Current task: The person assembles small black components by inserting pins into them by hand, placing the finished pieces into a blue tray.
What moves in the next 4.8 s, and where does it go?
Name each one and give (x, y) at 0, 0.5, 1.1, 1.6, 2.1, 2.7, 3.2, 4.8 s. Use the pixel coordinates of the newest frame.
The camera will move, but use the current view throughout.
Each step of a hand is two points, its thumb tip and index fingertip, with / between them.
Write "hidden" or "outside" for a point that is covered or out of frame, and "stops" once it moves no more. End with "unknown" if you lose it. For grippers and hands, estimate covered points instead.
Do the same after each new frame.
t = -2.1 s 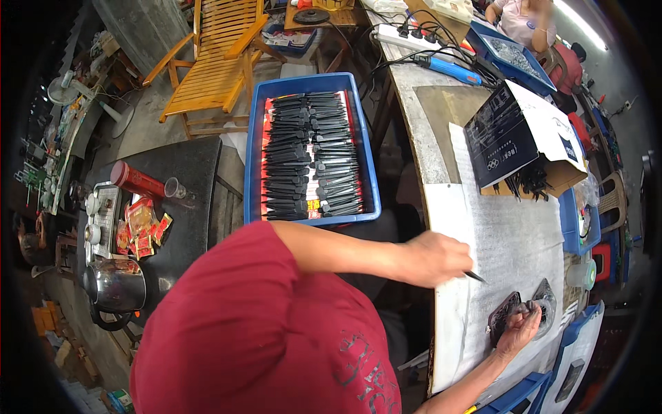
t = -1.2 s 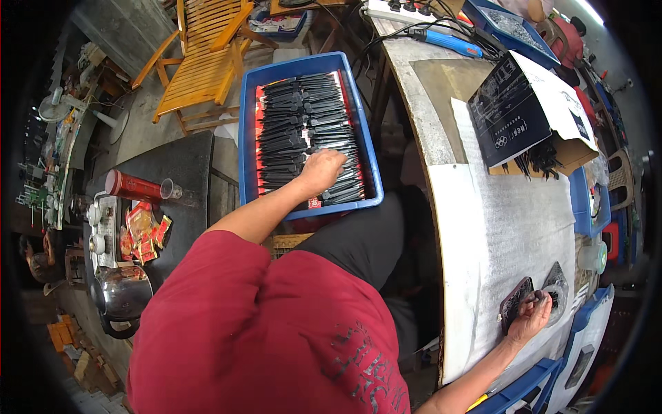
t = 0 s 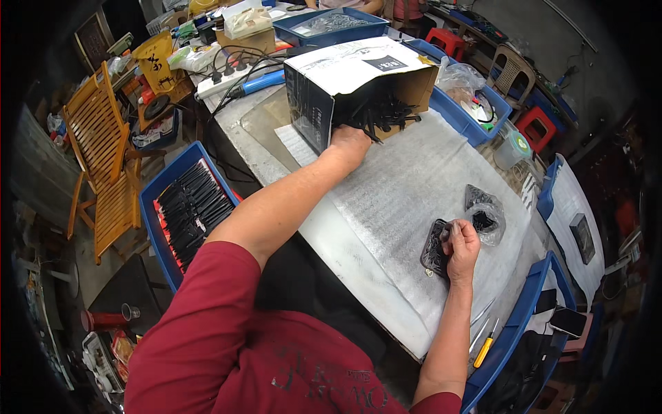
slim black plastic component: hidden (413, 171) (431, 200) (437, 209) (436, 209) (436, 212) (441, 223) (440, 229)
left hand: (353, 150)/(353, 148) (404, 176)/(409, 171) (430, 207)/(435, 199) (434, 216)/(439, 207) (433, 215)/(437, 208) (432, 216)/(438, 209) (433, 224)/(442, 220) (430, 230)/(437, 226)
right hand: (455, 222)/(450, 224) (465, 222)/(460, 224) (460, 237)/(463, 235) (456, 239)/(456, 239) (461, 234)/(464, 236) (453, 237)/(454, 235) (459, 229)/(460, 224) (453, 235)/(453, 240)

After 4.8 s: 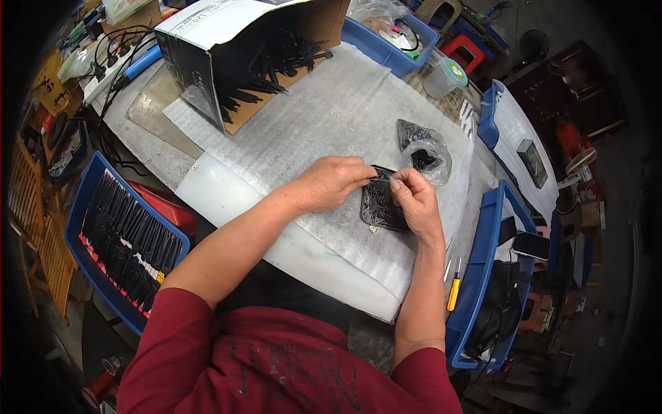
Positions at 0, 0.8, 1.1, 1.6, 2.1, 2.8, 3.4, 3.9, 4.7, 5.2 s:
right hand: (393, 181)/(393, 186) (423, 163)/(425, 160) (420, 165)/(424, 166) (425, 166)/(428, 161) (428, 166)/(428, 164) (417, 164)/(416, 163) (403, 169)/(402, 163) (401, 171)/(398, 166) (394, 169)/(390, 176) (389, 177)/(389, 178)

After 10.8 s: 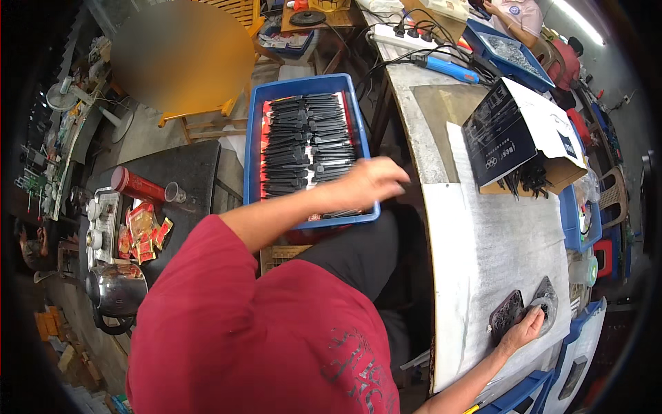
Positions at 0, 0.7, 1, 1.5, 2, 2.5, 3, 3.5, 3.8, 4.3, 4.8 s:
slim black plastic component: (401, 184) (336, 131) hidden hidden hidden hidden hidden hidden hidden hidden hidden
slim black plastic component: hidden hidden hidden hidden hidden hidden (534, 253) (525, 272) (525, 276) stops
left hand: (398, 189)/(405, 181) (334, 134)/(336, 130) (336, 137)/(338, 133) (406, 164)/(413, 156) (493, 188)/(496, 182) (497, 181)/(501, 178) (531, 258)/(533, 254) (521, 277)/(524, 276) (521, 280)/(523, 279) stops
right hand: (538, 307)/(528, 311) (537, 310)/(528, 316) (536, 311)/(526, 316) (529, 307)/(521, 311) (528, 302)/(521, 307) (529, 303)/(521, 307) (535, 307)/(525, 312) (516, 313)/(519, 310) (509, 313)/(512, 311) stops

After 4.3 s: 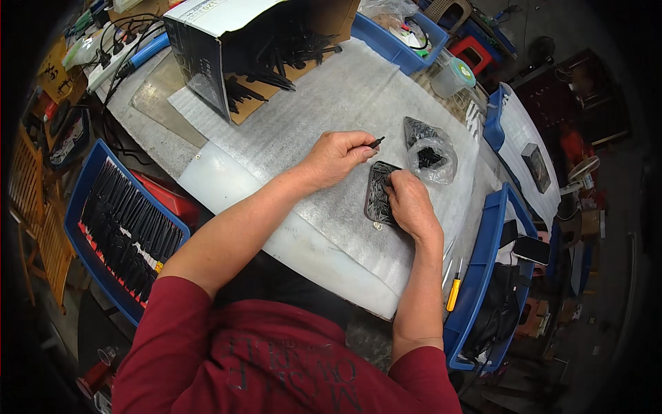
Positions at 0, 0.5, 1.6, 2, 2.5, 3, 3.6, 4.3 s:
slim black plastic component: (374, 143) (374, 143) (376, 143) (380, 158) (387, 169) stops
left hand: (372, 153)/(377, 149) (372, 151)/(376, 149) (373, 151)/(375, 150) (376, 165)/(380, 160) (377, 175)/(382, 169) (377, 177)/(382, 169) (375, 176)/(378, 170) (375, 174)/(377, 169)
right hand: (392, 187)/(394, 184) (394, 185)/(396, 181) (407, 177)/(410, 169) (411, 173)/(409, 169) (407, 168)/(405, 168) (404, 169)/(402, 169) (398, 169)/(399, 174) (399, 166)/(396, 172)

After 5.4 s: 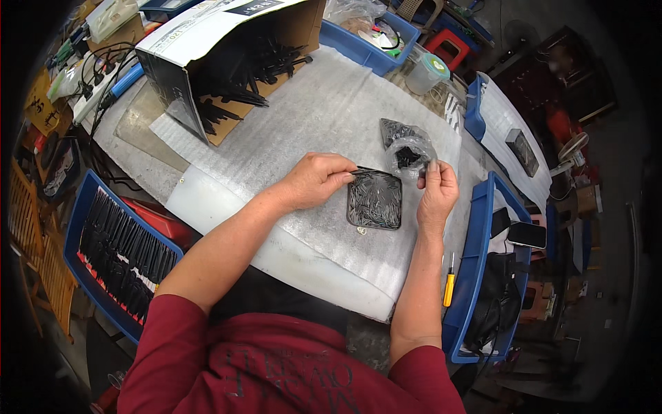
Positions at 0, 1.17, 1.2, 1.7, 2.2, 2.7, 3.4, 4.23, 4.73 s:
right hand: (432, 160)/(425, 162) (406, 168)/(411, 164) (407, 168)/(412, 165) (404, 170)/(398, 163) (391, 168)/(386, 161) (372, 175)/(375, 168) (372, 175)/(373, 168) (381, 171)/(383, 171) (379, 173)/(379, 180)

